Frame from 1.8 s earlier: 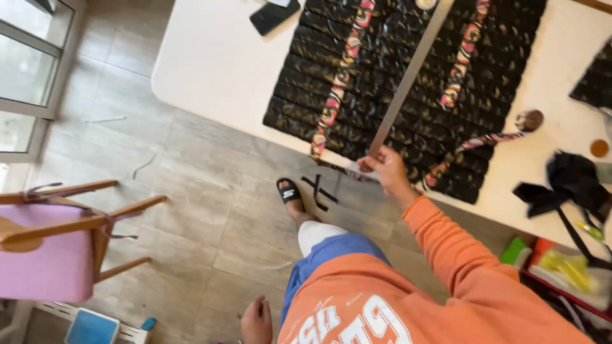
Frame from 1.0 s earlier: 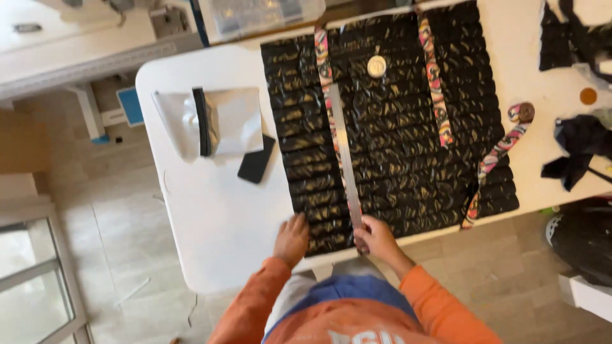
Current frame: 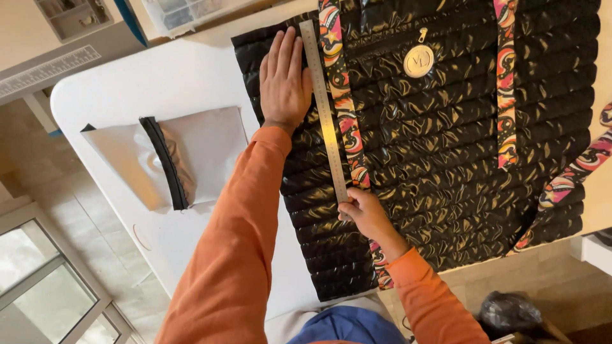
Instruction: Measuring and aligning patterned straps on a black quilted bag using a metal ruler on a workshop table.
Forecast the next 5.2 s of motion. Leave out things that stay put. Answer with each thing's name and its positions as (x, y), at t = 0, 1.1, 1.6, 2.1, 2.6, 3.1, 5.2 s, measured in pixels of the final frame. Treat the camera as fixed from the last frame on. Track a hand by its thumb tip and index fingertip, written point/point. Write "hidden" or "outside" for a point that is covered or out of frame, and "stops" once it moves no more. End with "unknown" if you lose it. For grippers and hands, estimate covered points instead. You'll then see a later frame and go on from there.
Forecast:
left hand: (309, 68)/(300, 37) (306, 68)/(307, 42) (304, 70)/(307, 43) (303, 70)/(307, 42) (302, 70)/(307, 43) (302, 70)/(307, 41) (305, 124)/(298, 119)
right hand: (338, 205)/(350, 209) (348, 196)/(351, 190) (351, 196)/(354, 191) (351, 196)/(354, 191) (351, 196)/(353, 192) (351, 196)/(354, 191) outside

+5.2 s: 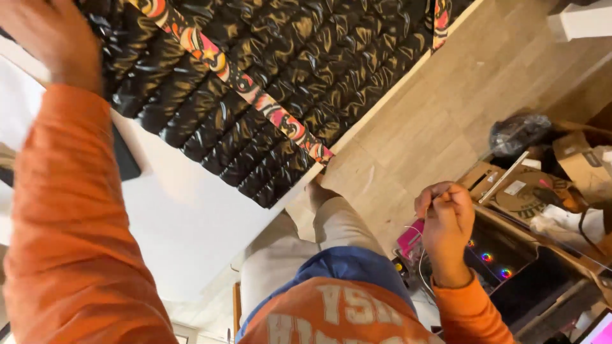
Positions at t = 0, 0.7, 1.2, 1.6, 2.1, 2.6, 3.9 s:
metal ruler: hidden (339, 173) (325, 164) (327, 164) (327, 166) (331, 172) (346, 189)
left hand: (72, 0)/outside (307, 172)/(294, 154) (307, 169)/(293, 150) (306, 169)/(293, 149) (305, 168)/(295, 147) (303, 166)/(295, 146) (310, 168)/(297, 148)
right hand: (431, 200)/(432, 194) (379, 221)/(381, 218) (369, 209)/(370, 206) (368, 211)/(370, 207) (367, 212)/(370, 209) (367, 213)/(369, 210) (370, 191)/(371, 186)

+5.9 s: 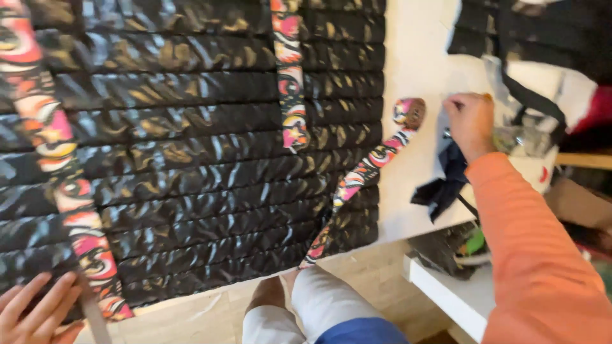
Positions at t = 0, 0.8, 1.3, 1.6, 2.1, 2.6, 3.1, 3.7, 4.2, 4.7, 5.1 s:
metal ruler: (96, 320) outside outside outside outside outside outside (43, 294) outside outside outside
small sewing pin: hidden hidden (164, 270) (117, 280) (102, 262) (109, 254) (103, 255) (98, 254) (104, 252) (115, 254) (111, 253)
left hand: (72, 321)/(83, 289) (90, 311)/(87, 274) (66, 316)/(63, 279) (71, 313)/(62, 276) (69, 323)/(60, 278) (68, 323)/(62, 277) (96, 302)/(54, 277) (98, 308)/(73, 277) outside outside outside
right hand: (447, 102)/(447, 103) (481, 116)/(477, 96) (169, 275)/(182, 274) (123, 278)/(138, 284) (109, 257)/(116, 265) (114, 251)/(121, 256) (108, 251)/(118, 254) (103, 253)/(115, 256) (105, 249)/(120, 252) (116, 250)/(130, 252) (113, 250)/(128, 253)

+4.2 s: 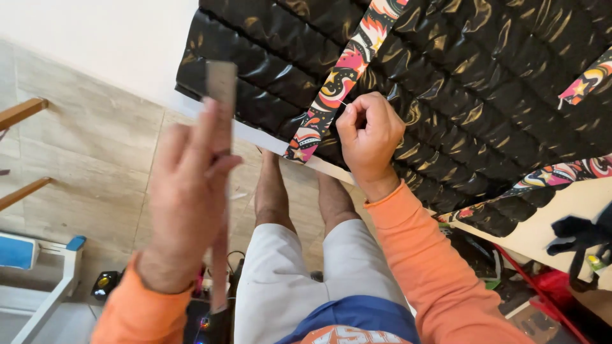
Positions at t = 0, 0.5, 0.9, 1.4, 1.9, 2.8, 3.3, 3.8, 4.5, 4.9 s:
metal ruler: (221, 182) (119, 34) (130, 73) (285, 132) (289, 119) (291, 117) (280, 116) (211, 77) (75, 0) (75, 0)
left hand: (240, 149)/(216, 102) outside outside (280, 161)/(240, 92) (286, 151)/(257, 83) (286, 150)/(262, 85) (274, 153)/(244, 83) unknown

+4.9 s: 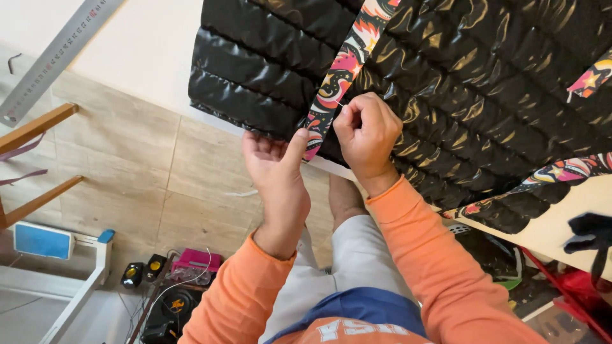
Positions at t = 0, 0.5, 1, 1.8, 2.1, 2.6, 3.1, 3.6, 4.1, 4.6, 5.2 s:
black quilted bag panel: (464, 62) (464, 69) (461, 72) (462, 75) (463, 77) (466, 80) (467, 81) (468, 82) (509, 121) stops
left hand: (311, 130)/(266, 115) (329, 103)/(295, 92) (321, 96)/(291, 87) (330, 106)/(297, 95) (326, 110)/(293, 90) (327, 102)/(309, 88) (324, 103)/(305, 92) (321, 108)/(294, 91) (289, 184)/(263, 164) (366, 224)/(364, 208) (373, 231)/(369, 218)
right hand: (346, 102)/(351, 114) (347, 101)/(350, 112) (349, 103)/(352, 114) (341, 101)/(345, 110) (349, 102)/(350, 109) (352, 101)/(353, 108) (352, 103)/(348, 105) (348, 106)/(352, 109) (432, 204)/(427, 206) outside outside

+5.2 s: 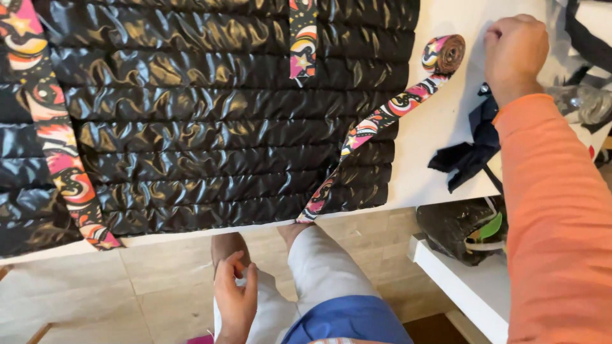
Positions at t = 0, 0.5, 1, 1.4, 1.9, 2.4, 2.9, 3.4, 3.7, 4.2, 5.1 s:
colorful patterned strap with rolled end: (368, 126) (368, 126) (368, 126) (368, 126) (335, 153) (348, 127) (332, 98) (322, 133) (316, 121) (326, 111) (327, 115)
left hand: (250, 265)/(242, 253) (259, 286)/(255, 280) (286, 311)/(275, 303) (298, 310)/(289, 303) (280, 238)/(251, 224) (331, 229)/(316, 215) (323, 237)/(319, 236) (311, 223)/(305, 218) (312, 219)/(306, 215) stops
right hand: (494, 34)/(488, 30) (494, 56)/(495, 56) (345, 280)/(341, 276) (316, 235)/(312, 219) (322, 179)/(314, 171) (348, 108)/(343, 98) outside (308, 117)/(303, 106) (308, 78)/(311, 67) (307, 48)/(297, 12) (313, 37)/(317, 12)

